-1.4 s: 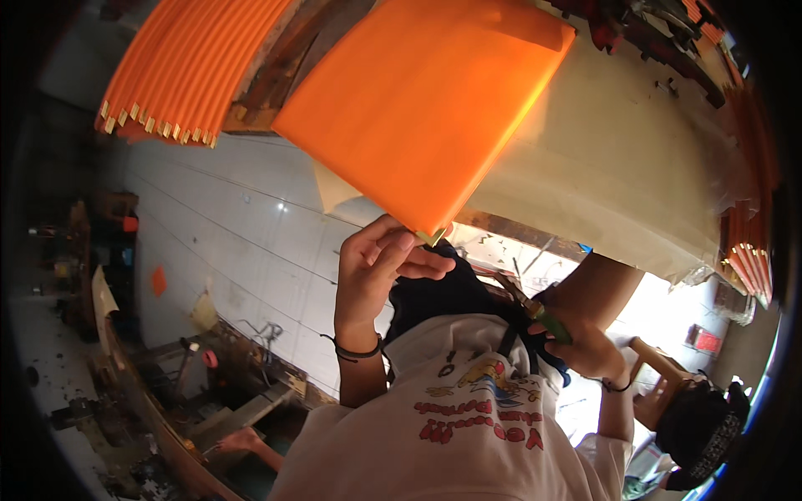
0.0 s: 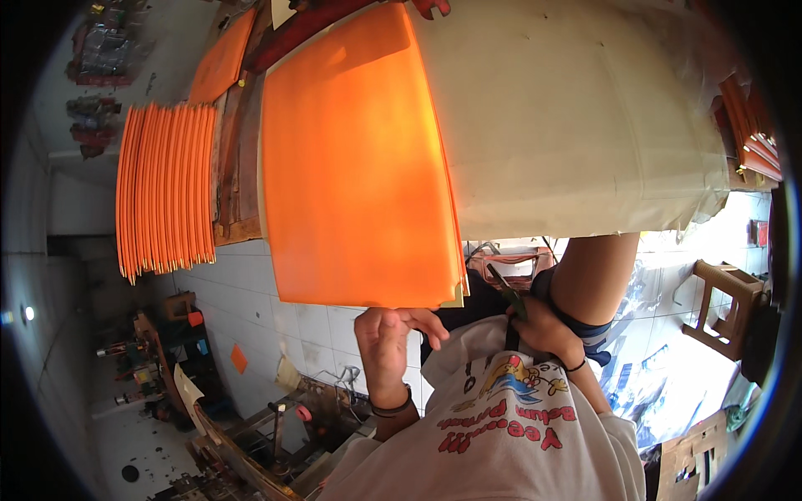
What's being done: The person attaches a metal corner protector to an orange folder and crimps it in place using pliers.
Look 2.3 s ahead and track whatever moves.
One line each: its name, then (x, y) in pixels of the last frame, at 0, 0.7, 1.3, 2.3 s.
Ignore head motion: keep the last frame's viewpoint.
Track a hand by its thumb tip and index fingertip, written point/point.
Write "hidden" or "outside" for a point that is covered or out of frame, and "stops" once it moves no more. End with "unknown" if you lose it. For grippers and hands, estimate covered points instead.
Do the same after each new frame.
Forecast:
orange folder: (357, 163) (351, 167) (358, 183) (352, 187)
green-handled pliers: (511, 296) (514, 297) (514, 302) (568, 280)
gold metal corner protector: (456, 298) (475, 283) (500, 281) (499, 243)
left hand: (378, 314)/(417, 298) (363, 278)/(392, 270) (397, 300)/(431, 291) (424, 316)/(462, 256)
right hand: (516, 319)/(510, 314) (516, 320)/(513, 313) (512, 320)/(510, 306) (549, 332)/(560, 333)

